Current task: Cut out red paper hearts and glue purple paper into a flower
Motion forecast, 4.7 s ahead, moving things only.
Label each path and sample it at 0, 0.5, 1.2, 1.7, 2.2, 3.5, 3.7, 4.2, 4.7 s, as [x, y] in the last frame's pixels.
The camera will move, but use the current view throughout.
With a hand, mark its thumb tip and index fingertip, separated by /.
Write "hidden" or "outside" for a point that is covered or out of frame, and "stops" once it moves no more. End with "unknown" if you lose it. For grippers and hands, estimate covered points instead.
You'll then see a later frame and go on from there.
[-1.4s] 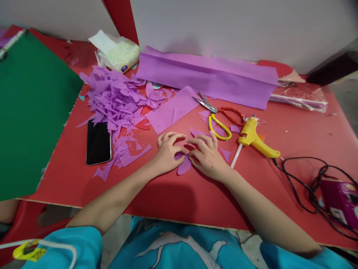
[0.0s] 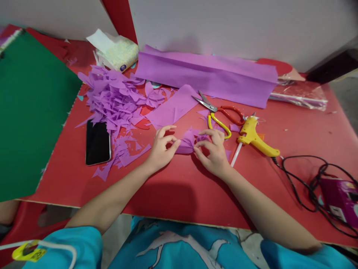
pleated purple paper petal piece: [186, 145] [183, 157] [182, 160] [181, 160] [181, 160] [186, 146] [186, 144] [184, 150] [183, 158]
left hand: [179, 141]/[178, 147] [184, 149]/[183, 150] [187, 155]/[185, 155] [185, 155]/[187, 154] [182, 155]/[186, 155] [181, 142]/[178, 139] [180, 142]/[178, 147] [175, 140]/[172, 148] [186, 154]/[186, 153]
right hand: [196, 146]/[196, 148] [192, 152]/[190, 154] [192, 153]/[190, 154] [189, 156]/[188, 156] [190, 156]/[189, 156] [197, 146]/[196, 147] [196, 146]/[196, 147] [194, 150]/[193, 153] [191, 152]/[190, 155]

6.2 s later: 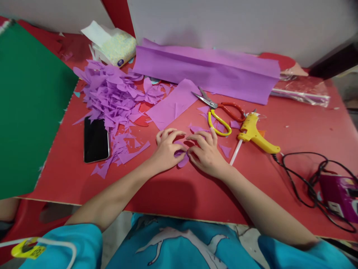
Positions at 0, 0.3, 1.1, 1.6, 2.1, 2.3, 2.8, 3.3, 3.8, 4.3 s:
pleated purple paper petal piece: [182, 158] [182, 158] [182, 156] [182, 156] [186, 140] [186, 140] [182, 153] [181, 155] stops
left hand: [184, 152]/[186, 152] [185, 152]/[186, 152] [186, 153]/[185, 152] [186, 150]/[187, 147] [180, 140]/[179, 144] [177, 139]/[179, 145] [187, 152]/[187, 149] [185, 152]/[186, 152] stops
right hand: [189, 151]/[188, 152] [189, 152]/[188, 150] [189, 152]/[188, 151] [189, 150]/[188, 151] [196, 142]/[196, 146] [196, 142]/[196, 146] [191, 150]/[190, 153] [192, 150]/[189, 153] [189, 154]/[188, 155] [189, 151]/[187, 151]

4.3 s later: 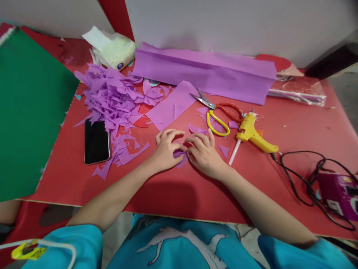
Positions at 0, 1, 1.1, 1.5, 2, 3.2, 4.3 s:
pleated purple paper petal piece: [181, 157] [185, 144] [185, 144] [183, 146] [183, 149] [183, 149] [181, 157]
left hand: [183, 153]/[186, 152] [180, 140]/[177, 145] [179, 140]/[176, 147] [176, 142]/[169, 149] [183, 151]/[184, 149] [176, 141]/[172, 145] [183, 152]/[183, 153]
right hand: [188, 152]/[186, 152] [195, 144]/[194, 146] [195, 144]/[194, 146] [192, 147]/[191, 149] [191, 148]/[190, 150] [191, 147]/[190, 149] [188, 153]/[187, 153]

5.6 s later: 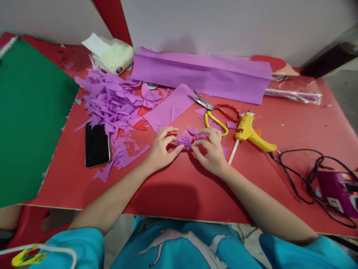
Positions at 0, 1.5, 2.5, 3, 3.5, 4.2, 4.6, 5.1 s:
pleated purple paper petal piece: [185, 140] [181, 160] [179, 154] stops
yellow hot glue gun: [249, 132] [249, 132] [247, 128] [249, 129] [240, 137] [224, 152] [221, 153] [221, 153]
left hand: [182, 145]/[179, 146] [184, 153]/[184, 154] [181, 148]/[180, 151] [179, 146]/[180, 148] [178, 144]/[179, 146] stops
right hand: [194, 145]/[193, 147] [187, 152]/[186, 152] [245, 135]/[249, 125] [254, 142]/[252, 132] unknown

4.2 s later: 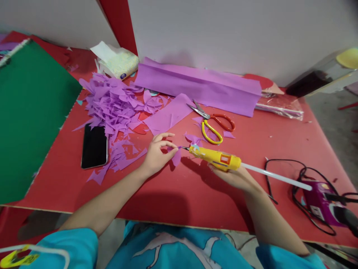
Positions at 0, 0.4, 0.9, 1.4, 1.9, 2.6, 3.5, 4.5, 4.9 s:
pleated purple paper petal piece: [176, 155] [176, 157] [176, 157] [178, 159] [178, 160] [183, 172] [184, 169] [184, 167] [182, 166]
yellow hot glue gun: [218, 158] [216, 159] [216, 159] [218, 155] [239, 138] [238, 143] stops
left hand: [176, 148]/[177, 149] [176, 149]/[177, 150] [177, 150]/[178, 150] [178, 151]/[179, 152] [179, 152]/[180, 154] [186, 164]/[186, 165] [188, 162]/[188, 164] stops
right hand: [211, 166]/[205, 160] [209, 166]/[203, 160] [209, 166]/[203, 160] [212, 157]/[210, 155] [235, 147]/[243, 141] [192, 165]/[191, 163] [191, 164]/[191, 163] [191, 163]/[190, 162] [189, 168]/[188, 159]

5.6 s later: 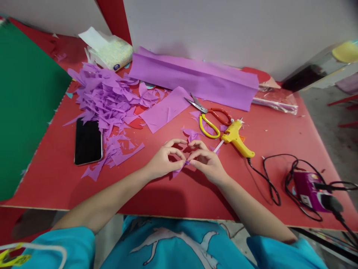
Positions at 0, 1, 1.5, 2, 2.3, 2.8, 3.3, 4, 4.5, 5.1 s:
pleated purple paper petal piece: [180, 165] [180, 166] [179, 165] [178, 161] [178, 160] [176, 153] [175, 149] [172, 149] [174, 150] [175, 153]
small purple paper flower: [191, 134] [191, 134] [191, 134] [191, 134] [191, 134] [191, 134] [191, 135] [189, 149] [191, 152] [191, 153]
left hand: [184, 162]/[185, 164] [186, 161]/[186, 164] [185, 161]/[186, 164] [186, 163]/[185, 163] [183, 159]/[183, 161] [180, 154]/[182, 154] [178, 149]/[180, 149] [176, 148]/[178, 148] [176, 150]/[179, 150] [178, 153]/[179, 153]
right hand: [190, 162]/[188, 162] [187, 164]/[189, 163] [188, 162]/[189, 164] [188, 162]/[189, 162] [193, 160]/[190, 159] [202, 149]/[201, 149] [191, 154]/[189, 144] [193, 153]/[191, 147] [199, 155]/[190, 157] [190, 158]/[186, 154]

